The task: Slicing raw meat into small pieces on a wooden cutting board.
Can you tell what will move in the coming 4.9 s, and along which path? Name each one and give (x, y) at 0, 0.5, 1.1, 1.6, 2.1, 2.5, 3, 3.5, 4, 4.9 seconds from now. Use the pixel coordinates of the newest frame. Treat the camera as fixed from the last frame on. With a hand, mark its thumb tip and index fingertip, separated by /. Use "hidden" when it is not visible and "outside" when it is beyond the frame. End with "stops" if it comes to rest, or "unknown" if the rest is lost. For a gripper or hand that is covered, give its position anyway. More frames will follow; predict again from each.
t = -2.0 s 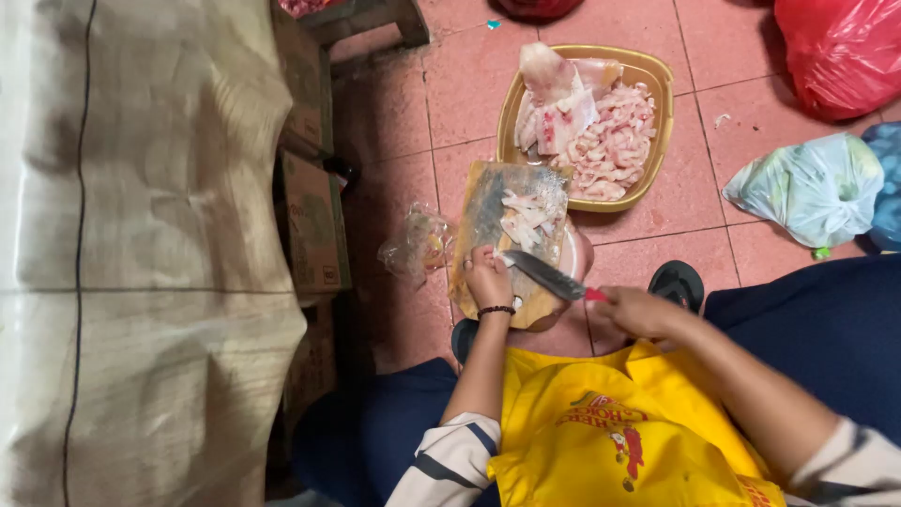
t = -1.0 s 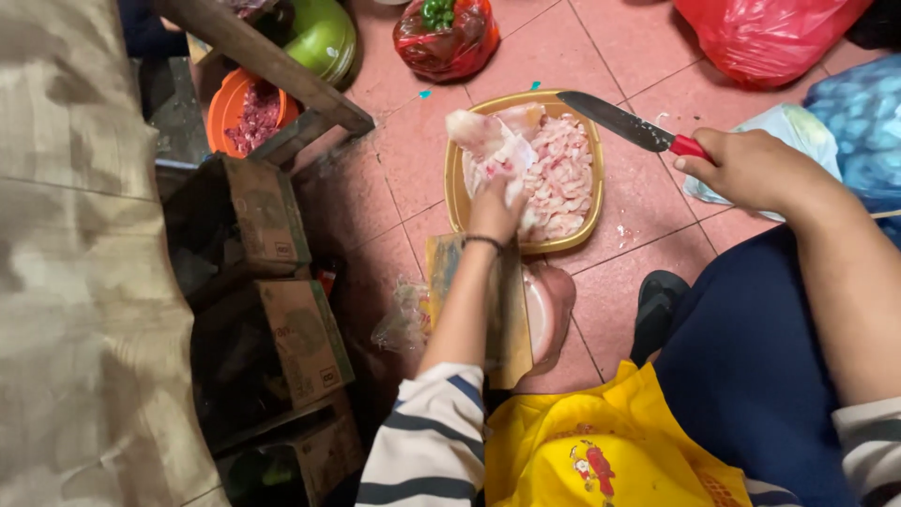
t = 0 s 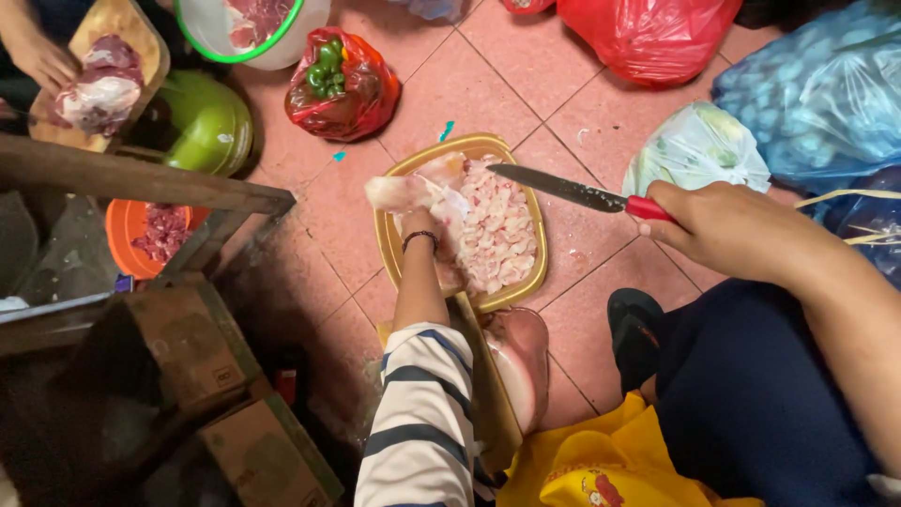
red-handled knife: (591, 197) (576, 203) (531, 256) (488, 376) (485, 375) (494, 347) (498, 338) (497, 346) (503, 342) (507, 339)
flat pale meat slab with red spots: (446, 210) (450, 235) (466, 349) (466, 350) (466, 350) (469, 340) (421, 380) (461, 367) (466, 359) (457, 347)
left hand: (439, 225)/(429, 219) (446, 233)/(440, 223) (449, 352)/(447, 347) (455, 363)/(436, 350) (456, 352)/(438, 346) (465, 337)/(435, 332) (420, 374)/(409, 362) (431, 367)/(431, 349) (469, 347)/(432, 336) (438, 358)/(417, 364)
right hand: (657, 232)/(667, 217) (639, 237)/(653, 224) (604, 285)/(614, 267) (542, 418)/(542, 395) (532, 422)/(536, 401) (534, 393)/(546, 382) (539, 386)/(553, 375) stops

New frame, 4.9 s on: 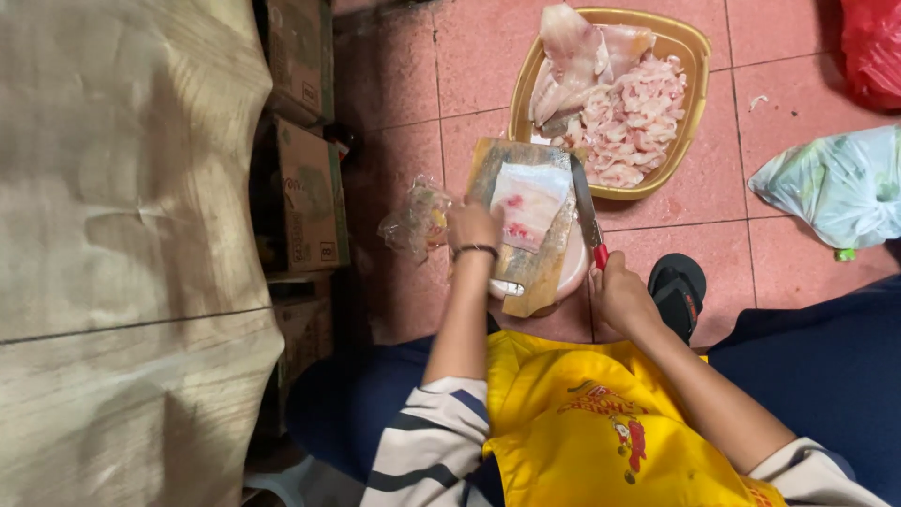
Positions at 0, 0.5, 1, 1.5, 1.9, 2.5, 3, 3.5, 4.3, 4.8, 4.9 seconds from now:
red-handled knife: (588, 217) (576, 227) (532, 237) (529, 237) (520, 211) (527, 232) (523, 223) (514, 223) (508, 228) (520, 226) (529, 243)
left hand: (502, 209)/(475, 206) (510, 215)/(501, 196) (509, 203)/(499, 188) (504, 197)/(501, 192) (502, 200)/(499, 193) (507, 201)/(500, 195) (504, 203)/(499, 196) stops
right hand: (595, 270)/(607, 272) (579, 282)/(591, 283) (553, 284)/(560, 275) (553, 295)/(562, 274) (538, 258)/(548, 252) (548, 279)/(559, 277) (539, 271)/(556, 272) (531, 284)/(541, 268) (515, 262)/(526, 265) (542, 268)/(551, 262) (552, 276)/(564, 284)

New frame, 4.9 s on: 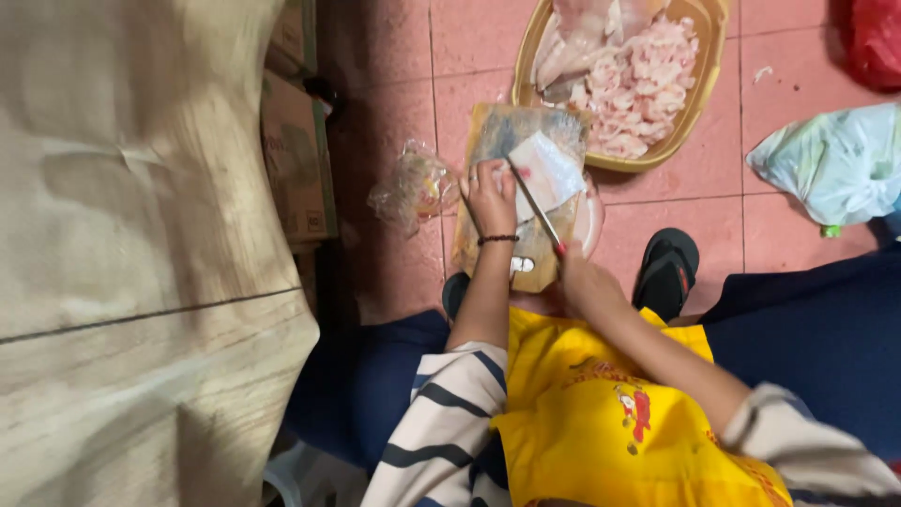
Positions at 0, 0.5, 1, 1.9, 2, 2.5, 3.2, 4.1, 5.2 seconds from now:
red-handled knife: (539, 214) (569, 234) (580, 250) (597, 215) (592, 215) (575, 190) (574, 183) (569, 181) (572, 193)
flat pale meat slab with red spots: (545, 173) (556, 166) (546, 175) (552, 198) (551, 190) (540, 163) (537, 167) stops
small red-streaked meat strip: hidden (521, 221) (487, 199) stops
left hand: (506, 172)/(501, 167) (510, 198)/(494, 191) (533, 173)/(524, 153) (546, 191)/(530, 172) (551, 181)/(539, 165) (560, 172)/(543, 136) (559, 177)/(543, 142) stops
right hand: (565, 249)/(572, 258) (608, 290)/(609, 271) (631, 297)/(624, 290) (618, 271)/(627, 270) (609, 269)/(619, 266) (596, 244)/(605, 233) (607, 238)/(604, 226) (600, 237)/(600, 224) (601, 253)/(604, 230)

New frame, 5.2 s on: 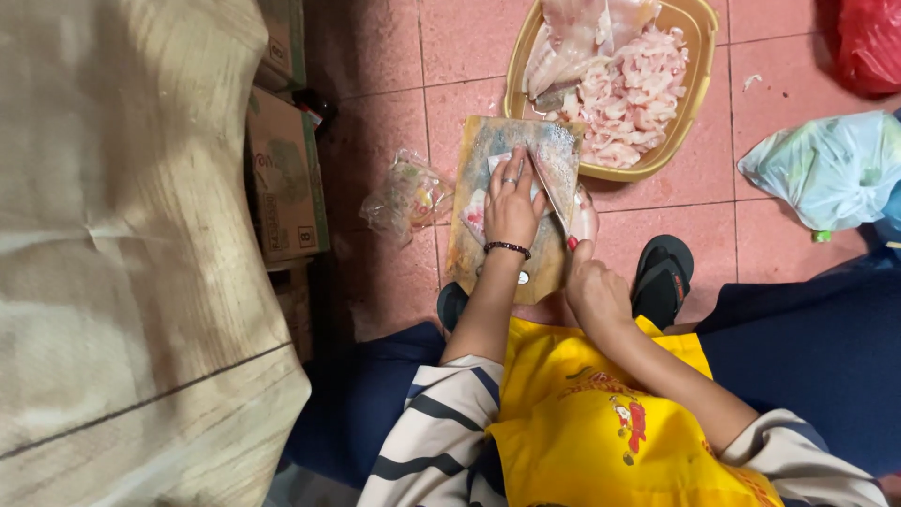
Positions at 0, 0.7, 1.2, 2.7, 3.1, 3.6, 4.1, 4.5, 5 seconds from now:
red-handled knife: (558, 208) (555, 203) (553, 187) (569, 183) (559, 189) (562, 199) (563, 168) (611, 201) (631, 229)
left hand: (542, 194)/(529, 159) (540, 196)/(529, 169) (542, 191)/(528, 164) (534, 194)/(529, 155) (535, 192)/(531, 168) (534, 192)/(533, 171) (533, 197)/(529, 182) (543, 176)/(550, 153) (549, 112)/(551, 115)
right hand: (586, 269)/(590, 245) (593, 255)/(595, 238) (595, 235)/(596, 217) (588, 234)/(599, 231) (585, 243)/(594, 228) (589, 245)/(596, 226) (582, 217)/(594, 217) (634, 250)/(650, 252) (664, 281)/(677, 273)

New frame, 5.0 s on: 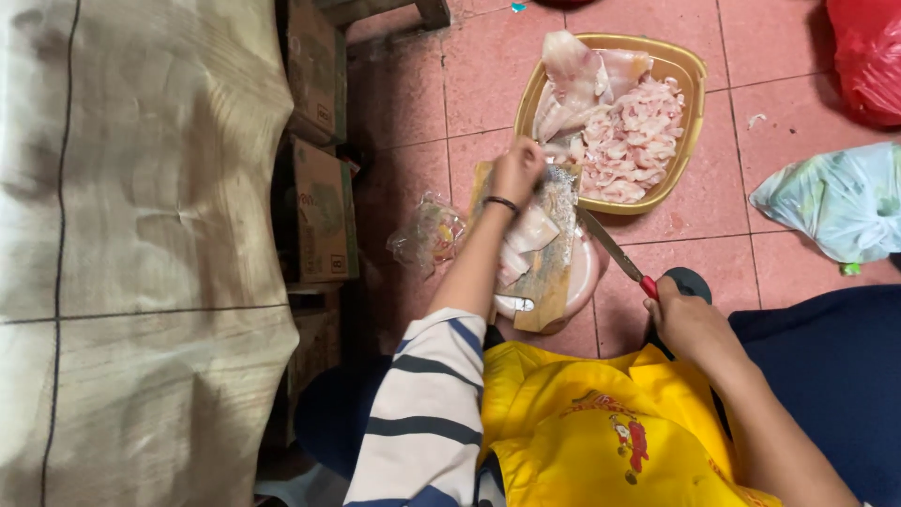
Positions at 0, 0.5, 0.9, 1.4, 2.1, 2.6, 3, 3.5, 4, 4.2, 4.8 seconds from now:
red-handled knife: (619, 256) (618, 256) (615, 253) (609, 247) (610, 250) (584, 265) (572, 266) (559, 270) (554, 269) (530, 245) (547, 266)
flat pale meat slab with red spots: (532, 228) (532, 228) (532, 228) (524, 222) (519, 196) stops
small red-streaked meat strip: (511, 265) (511, 265) (511, 265) (511, 265) (499, 261) (507, 269) (524, 252) stops
left hand: (540, 155)/(541, 158) (415, 257)/(391, 271) (439, 262)/(441, 220) (507, 227)/(501, 195) (488, 234)/(488, 217) (502, 264)/(483, 253) (508, 262)/(497, 255) (532, 254)/(523, 238) stops
right hand: (652, 304)/(666, 296) (649, 301)/(663, 298) (644, 299)/(660, 294) (636, 290)/(649, 290) (637, 292)/(647, 291) (615, 306)/(627, 305) (599, 312)/(610, 311) (588, 314)/(594, 309) (588, 318)/(594, 299) (565, 290)/(568, 271) (571, 305)/(582, 294)

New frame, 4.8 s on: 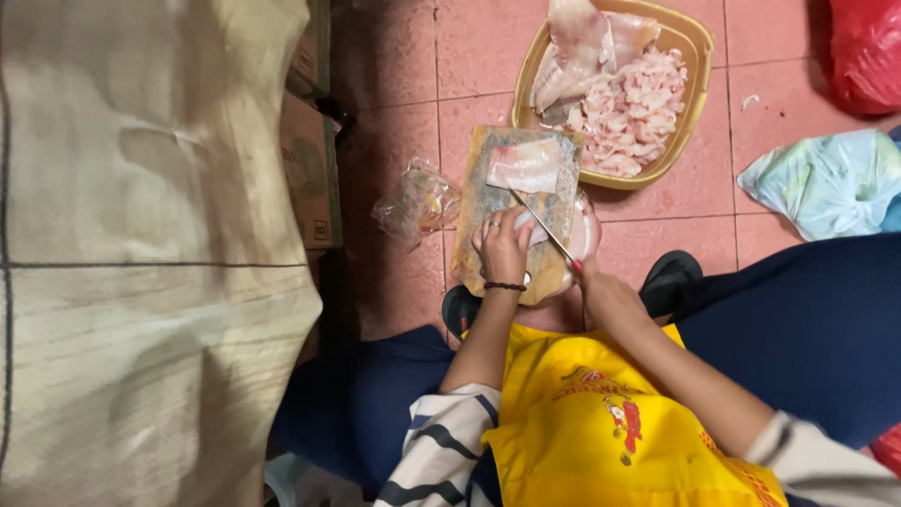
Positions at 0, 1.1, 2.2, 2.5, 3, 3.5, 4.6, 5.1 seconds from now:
red-handled knife: (553, 238) (536, 220) (549, 234) (558, 230) (561, 250) (533, 223) (537, 224) (523, 220)
right hand: (579, 278)/(588, 268) (562, 267)/(570, 256) (574, 278)/(583, 263) (592, 272)/(598, 262) (596, 296)/(602, 292) (562, 261)/(569, 252) (582, 265)/(576, 255) (551, 256)/(557, 248)

